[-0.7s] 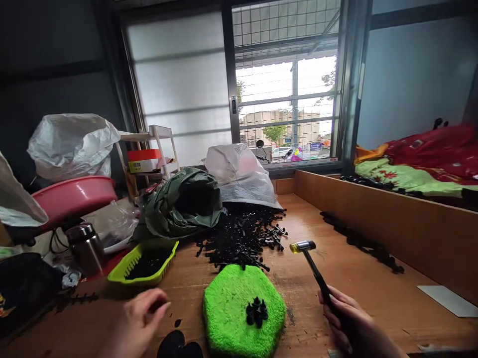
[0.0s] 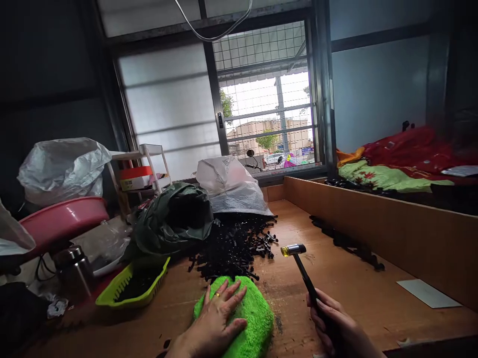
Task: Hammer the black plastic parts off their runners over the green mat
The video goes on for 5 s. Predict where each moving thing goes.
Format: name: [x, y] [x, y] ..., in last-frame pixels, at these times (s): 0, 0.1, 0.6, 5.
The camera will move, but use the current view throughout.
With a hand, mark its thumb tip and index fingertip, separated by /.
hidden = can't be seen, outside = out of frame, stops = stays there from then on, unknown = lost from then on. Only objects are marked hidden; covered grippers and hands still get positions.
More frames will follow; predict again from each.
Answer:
black plastic runner with parts: [229, 306] [227, 304] [225, 306] [208, 307]
left hand: [245, 322]/[246, 288] [233, 303]/[229, 272] [223, 321]/[227, 310] [208, 293]/[200, 297]

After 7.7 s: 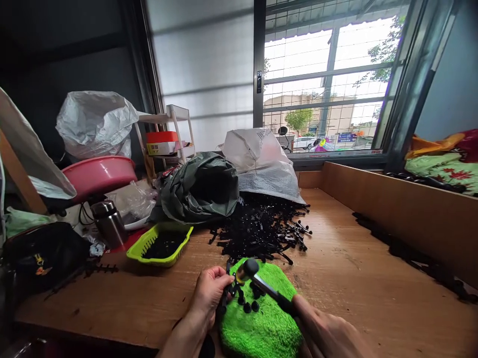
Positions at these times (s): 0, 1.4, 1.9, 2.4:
small mallet with yellow tip and black handle: [270, 291] hidden hidden [285, 282]
black plastic runner with parts: [232, 289] [239, 311] [240, 310] [242, 305]
left hand: [234, 277]/[226, 280] [240, 307]/[245, 302] [239, 307]/[243, 321] [238, 307]/[233, 325]

